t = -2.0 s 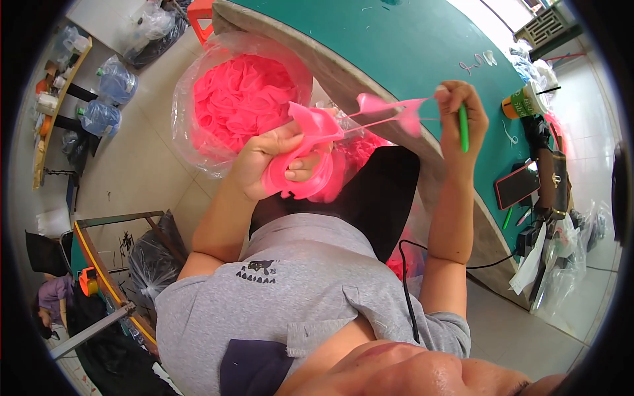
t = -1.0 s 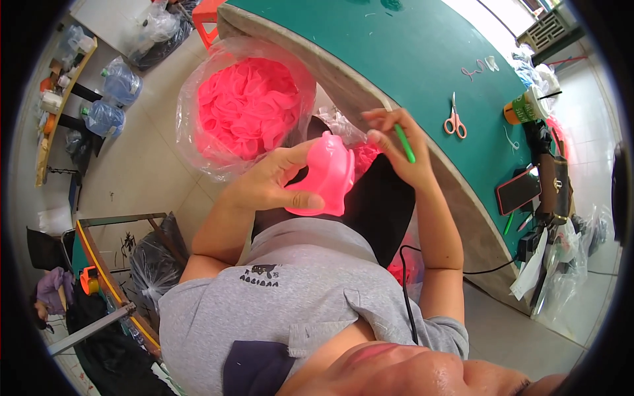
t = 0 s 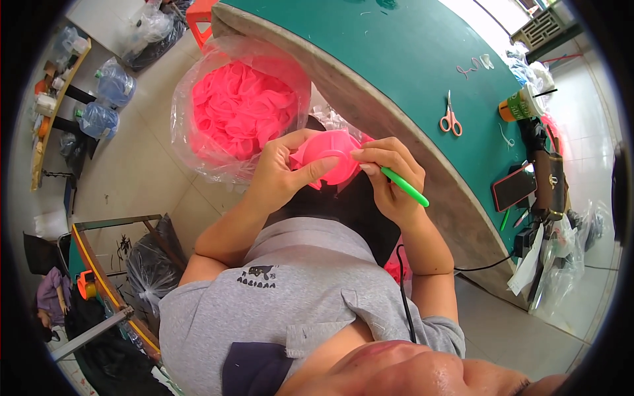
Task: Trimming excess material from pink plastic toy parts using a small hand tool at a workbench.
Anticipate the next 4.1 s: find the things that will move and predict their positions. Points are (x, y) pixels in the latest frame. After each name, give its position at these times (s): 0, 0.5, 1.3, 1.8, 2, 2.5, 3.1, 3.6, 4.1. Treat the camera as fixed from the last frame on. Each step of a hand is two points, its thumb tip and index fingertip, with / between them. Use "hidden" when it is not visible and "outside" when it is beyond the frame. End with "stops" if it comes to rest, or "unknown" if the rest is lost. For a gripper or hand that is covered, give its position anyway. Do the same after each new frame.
green-handled trimming tool: (400, 184) (412, 130) (456, 250) (515, 217) (529, 207) (514, 179) (540, 210) (528, 192) (534, 195)
pink goggle-shaped plastic frame: (329, 158) (340, 178) (397, 202) (526, 195) (491, 161) (474, 155) (502, 169) (480, 160) (492, 170)
pink goggle-shaped plastic frame with excess flash: hidden hidden (323, 148) (279, 115) (271, 119) (264, 128) (279, 122) (287, 118) (287, 120)
left hand: (334, 160)/(336, 146) (323, 201)/(340, 175) (265, 100)/(264, 83) (234, 102)/(215, 100) (222, 99)/(231, 85) (229, 125)/(221, 128) (251, 118)/(229, 119) (287, 135)/(277, 116) (276, 121)/(268, 113)
right hand: (361, 162)/(359, 154) (384, 129)/(369, 135) (418, 223)/(448, 229) (545, 220)/(549, 221) (529, 178)/(529, 168) (503, 145)/(507, 158) (534, 171)/(537, 176) (513, 156)/(517, 159) (522, 168)/(526, 170)

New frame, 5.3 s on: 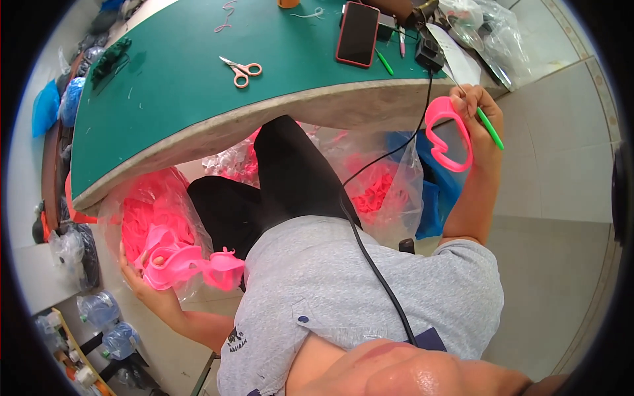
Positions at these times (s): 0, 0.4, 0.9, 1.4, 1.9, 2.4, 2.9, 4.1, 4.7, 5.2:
green-handled trimming tool: (486, 125) (479, 114) (469, 101) (457, 113) (446, 123) (395, 183) (476, 107) (248, 188) (261, 214) (257, 201)
pink goggle-shaped plastic frame: (449, 134) (429, 110) (423, 110) (437, 98) (404, 138) hidden hidden hidden hidden hidden
pink goggle-shaped plastic frame with excess flash: (183, 263) (180, 272) (200, 283) (152, 252) (174, 271) (171, 286) (173, 271) (190, 222) (207, 232) (213, 232)
left hand: (154, 254)/(127, 243) (168, 287)/(148, 272) (188, 291)/(175, 257) (138, 310)/(114, 274) (145, 264)/(129, 248) (144, 288)/(128, 276) (150, 276)/(137, 250) (182, 233)/(183, 224) (192, 224)/(195, 213) (198, 227)/(200, 218)
right hand: (454, 99)/(470, 111) (451, 86)/(465, 98) (441, 76)/(453, 85) (439, 66)/(429, 58) (422, 112)/(431, 115) (393, 188)/(393, 185) (452, 84)/(409, 83) (208, 196)/(194, 181) (217, 223)/(215, 215) (215, 205)/(210, 205)

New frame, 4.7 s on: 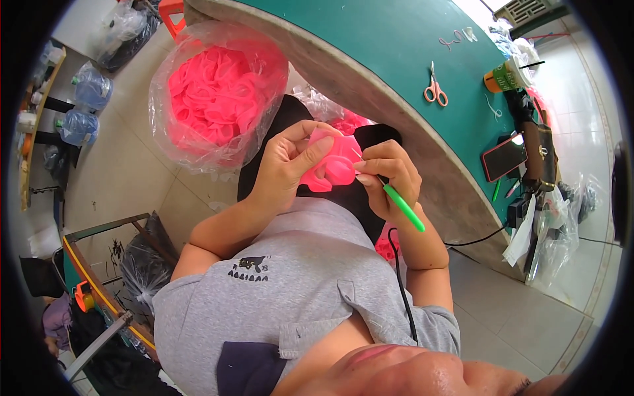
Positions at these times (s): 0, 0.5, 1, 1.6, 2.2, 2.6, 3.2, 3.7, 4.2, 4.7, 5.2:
green-handled trimming tool: (400, 204) (398, 190) (429, 151) (462, 108) (399, 157) (400, 183) (394, 200) (389, 198) (391, 199) (388, 199) (386, 200)
small pink-handled scissors: (434, 87) (434, 87) (434, 87) (434, 87) (380, 153) (375, 186) (380, 205) (367, 199) (369, 199) (365, 196) (363, 196)
pink goggle-shaped plastic frame with excess flash: (332, 161) (330, 165) (331, 163) (317, 167) (318, 165) (318, 167) (324, 183) stops
left hand: (326, 141)/(333, 135) (326, 148)/(331, 143) (332, 154)/(337, 133) (326, 158)/(325, 154) (314, 138)/(312, 139) (322, 145)/(318, 147) (331, 158)/(326, 162) (327, 157)/(323, 160) (328, 161)/(324, 163) stops
right hand: (355, 168)/(362, 161) (358, 152)/(360, 148) (398, 134)/(376, 140) (456, 86)/(454, 82) (386, 162)/(384, 148) (389, 200)/(380, 181) (391, 224)/(376, 219) (378, 215)/(369, 198) (383, 216)/(373, 197) (379, 212)/(369, 191) (376, 213)/(365, 193)

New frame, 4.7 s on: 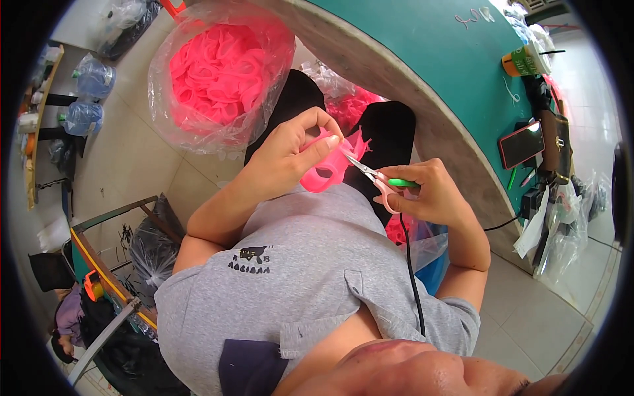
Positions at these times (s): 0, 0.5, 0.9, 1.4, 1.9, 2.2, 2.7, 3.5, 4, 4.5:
green-handled trimming tool: (401, 183) (399, 185) (409, 172) (464, 84) (381, 120) (406, 103) (418, 125) (380, 120) (383, 118) (452, 89)
small pink-handled scissors: (377, 180) (376, 181) (385, 174) (460, 80) stops
pink goggle-shaped plastic frame with excess flash: (328, 162) (328, 165) (329, 168) (334, 147) (349, 163) (350, 147) (356, 141) (346, 132) (337, 125) (333, 133)
left hand: (337, 141)/(336, 141) (336, 146)/(339, 143) (339, 142)/(344, 141) (342, 133)/(342, 120) (351, 167)/(360, 134) (350, 145)/(369, 113) (327, 98)/(355, 113) (346, 120)/(352, 107) (351, 132)/(344, 114) (335, 121)/(336, 108)
right hand: (391, 197)/(381, 174) (388, 198)/(378, 176) (406, 186)/(395, 165) (446, 85)/(448, 78) (365, 126)/(367, 128) (388, 110)/(384, 114) (392, 125)/(395, 126) (381, 122)/(371, 124) (368, 121)/(367, 125) (434, 78)/(439, 85)

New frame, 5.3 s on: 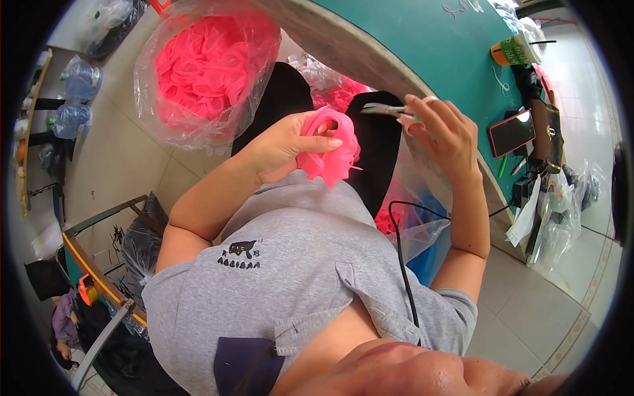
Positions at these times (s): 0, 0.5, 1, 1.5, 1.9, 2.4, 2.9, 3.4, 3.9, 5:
green-handled trimming tool: (429, 126) (418, 164) (415, 167) (412, 174) (405, 176) (390, 130) (387, 101) (365, 126) (398, 114) (390, 131)
small pink-handled scissors: (400, 111) (400, 148) (394, 152) (393, 158) (387, 159) (390, 128) (377, 105) (375, 125) (403, 116) (407, 124)
pink goggle-shaped plastic frame with excess flash: (329, 146) (333, 164) (330, 167) (332, 169) (335, 168) (337, 140) (309, 133) (313, 125) (355, 134) (354, 124)
left hand: (341, 144)/(345, 129) (346, 163)/(354, 147) (346, 167)/(352, 153) (348, 171)/(355, 157) (352, 167)/(355, 153) (352, 144)/(350, 126) (289, 110)/(319, 103) (285, 96)/(312, 90) (316, 111)/(316, 83) (341, 113)/(356, 78)
right hand: (417, 118)/(415, 94) (419, 143)/(405, 131) (412, 144)/(400, 135) (408, 143)/(395, 142) (399, 145)/(391, 141) (358, 148)/(366, 131) (369, 106)/(377, 102) (344, 147)/(349, 123) (366, 134)/(380, 119) (380, 139)/(381, 123)

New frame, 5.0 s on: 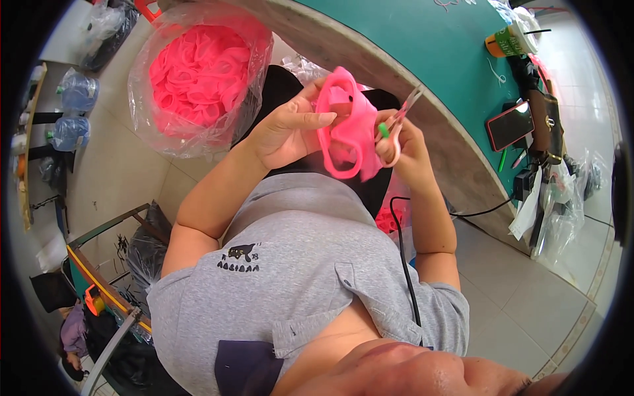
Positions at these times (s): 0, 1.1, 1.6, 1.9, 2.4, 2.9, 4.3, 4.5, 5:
green-handled trimming tool: (383, 131) (384, 121) (394, 160) (398, 176) (383, 175) (380, 172) (393, 129) (422, 107) (498, 90)
small pink-handled scissors: (399, 123) (387, 117) (382, 168) (381, 169) (366, 171) (363, 168) (393, 133) (414, 117) (500, 85)
pink goggle-shaped plastic frame with excess flash: (347, 126) (338, 132) (329, 127) (328, 126) (318, 119) (319, 119) (326, 126) (332, 143) (338, 179)
left hand: (332, 116)/(346, 79) (334, 121)/(350, 113) (339, 132)/(349, 115) (333, 131)/(343, 118) (331, 123)/(336, 107) (332, 130)/(337, 110) (339, 134)/(344, 119) (339, 154)/(353, 131) (305, 242)/(370, 190)
right hand: (373, 139)/(374, 123) (358, 137)/(363, 109) (383, 170)/(376, 141) (376, 178)/(374, 159) (363, 178)/(360, 173) (362, 175)/(360, 164) (356, 147)/(375, 125) (376, 111)/(394, 100) (471, 63)/(479, 69)

